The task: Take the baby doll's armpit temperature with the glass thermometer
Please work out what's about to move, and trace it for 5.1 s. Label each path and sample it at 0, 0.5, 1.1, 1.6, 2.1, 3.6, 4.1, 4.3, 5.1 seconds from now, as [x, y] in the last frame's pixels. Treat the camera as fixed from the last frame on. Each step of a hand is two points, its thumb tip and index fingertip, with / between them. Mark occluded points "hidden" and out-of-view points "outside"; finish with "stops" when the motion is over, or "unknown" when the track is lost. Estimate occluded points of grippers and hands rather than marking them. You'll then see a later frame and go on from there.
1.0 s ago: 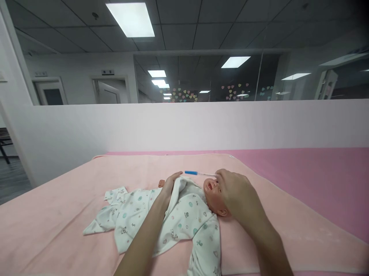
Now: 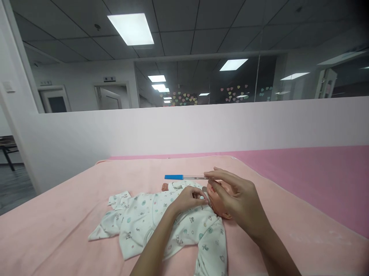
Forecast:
glass thermometer with blue end: [187, 177] [193, 170] [247, 230] [255, 235] stops
left hand: [210, 203]/[208, 203] [209, 202]/[209, 203] [206, 197]/[207, 195] [197, 187]/[198, 187] [195, 191]/[199, 193] [199, 194]/[201, 193] [199, 197]/[202, 194] [199, 198]/[202, 194] [197, 198]/[196, 189]
right hand: [212, 182]/[204, 176] [216, 177]/[207, 178] [268, 235]/[261, 233] [217, 208]/[211, 205] [203, 200]/[197, 192] [202, 197]/[198, 193] [202, 197]/[198, 193] [202, 197]/[199, 193] [201, 199]/[195, 193]

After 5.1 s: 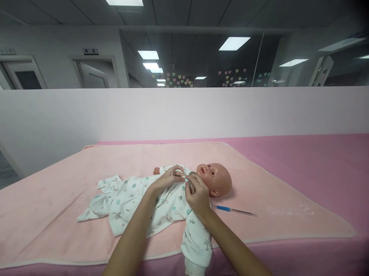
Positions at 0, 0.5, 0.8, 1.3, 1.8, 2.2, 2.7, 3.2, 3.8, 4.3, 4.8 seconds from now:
left hand: [186, 181]/[185, 173] [187, 183]/[186, 170] [185, 181]/[184, 169] [183, 179]/[183, 170] [174, 195]/[183, 179] [171, 190]/[178, 180] [168, 189]/[175, 181] [169, 187]/[176, 182] [173, 184]/[173, 190] [174, 186]/[174, 191] [173, 185]/[176, 181]
right hand: [190, 182]/[184, 177] [190, 180]/[185, 176] [188, 181]/[184, 177] [191, 181]/[183, 176] [179, 183]/[171, 183] [178, 187]/[175, 192] [175, 190]/[170, 188] [179, 185]/[173, 185] stops

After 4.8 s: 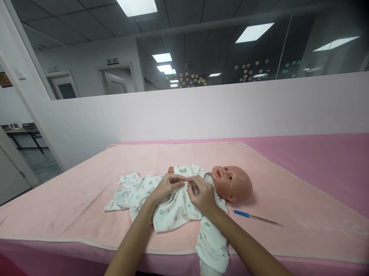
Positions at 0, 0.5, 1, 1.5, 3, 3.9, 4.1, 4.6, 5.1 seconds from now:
left hand: [187, 183]/[191, 180] [186, 183]/[186, 168] [187, 184]/[186, 170] [186, 183]/[188, 172] [188, 185]/[186, 184] [189, 188]/[187, 185] [189, 187]/[187, 185] [168, 200]/[172, 192] [165, 200]/[173, 196]
right hand: [191, 185]/[186, 183] [193, 185]/[186, 183] [193, 185]/[185, 182] [192, 184]/[186, 182] [192, 185]/[186, 184] [194, 184]/[188, 185] [194, 184]/[188, 185] [184, 196]/[177, 196] [177, 203]/[175, 205]

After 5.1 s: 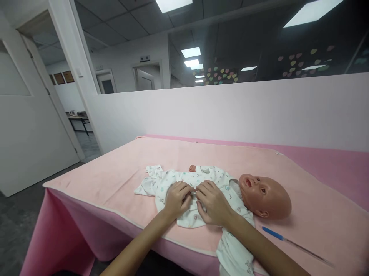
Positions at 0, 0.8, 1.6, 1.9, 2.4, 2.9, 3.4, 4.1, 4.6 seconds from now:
left hand: [189, 194]/[196, 192] [197, 203]/[197, 199] [191, 198]/[195, 198] [185, 199]/[185, 200] [188, 191]/[188, 194] [198, 196]/[198, 196] [199, 197]/[198, 195] [198, 198]/[198, 198] [189, 188]/[189, 193]
right hand: [200, 200]/[198, 201] [203, 196]/[198, 199] [203, 191]/[195, 187] [202, 190]/[196, 186] [202, 191]/[196, 191] [203, 190]/[198, 187] [203, 190]/[198, 188] stops

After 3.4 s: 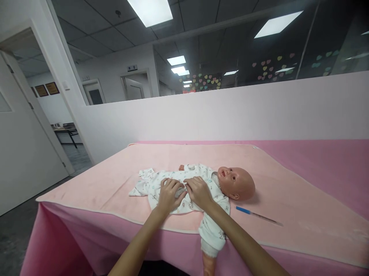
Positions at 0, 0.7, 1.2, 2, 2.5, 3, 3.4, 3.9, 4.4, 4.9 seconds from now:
glass thermometer with blue end: [258, 216] [258, 216] [258, 216] [258, 216] [257, 216] [247, 210] [250, 214] [249, 213] [316, 162] [250, 196]
left hand: [185, 191]/[184, 189] [183, 192]/[184, 192] [176, 185]/[176, 189] [181, 189]/[179, 193] [173, 182]/[172, 191] stops
right hand: [188, 185]/[184, 184] [187, 185]/[184, 185] [187, 185]/[185, 186] [191, 185]/[188, 184] [271, 222]/[270, 222] [245, 199]/[254, 218] [250, 203]/[247, 215] [241, 204]/[247, 221] [312, 159]/[281, 170] [255, 179]/[247, 188]

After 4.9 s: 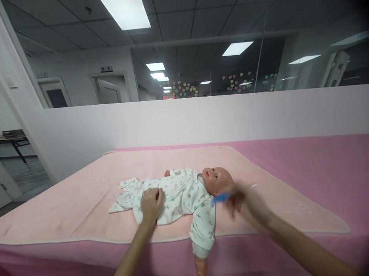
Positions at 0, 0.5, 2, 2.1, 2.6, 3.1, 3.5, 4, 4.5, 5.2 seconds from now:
glass thermometer with blue end: [234, 194] [246, 182] [267, 156] [219, 202] [289, 166] [223, 210] [257, 206] [305, 201] [261, 206] [232, 210]
left hand: [161, 191]/[160, 200] [160, 191]/[159, 200] [159, 193]/[160, 194] [160, 193]/[161, 194] [161, 194]/[163, 195] [160, 194]/[163, 196] [161, 194]/[163, 196] stops
right hand: [236, 178]/[231, 187] [247, 178]/[238, 185] [247, 157]/[236, 162] [220, 176]/[217, 187] [267, 168]/[265, 177] [225, 196]/[239, 219] [229, 203]/[237, 224] [241, 201]/[236, 205] [230, 208]/[229, 226] [241, 191]/[239, 196]

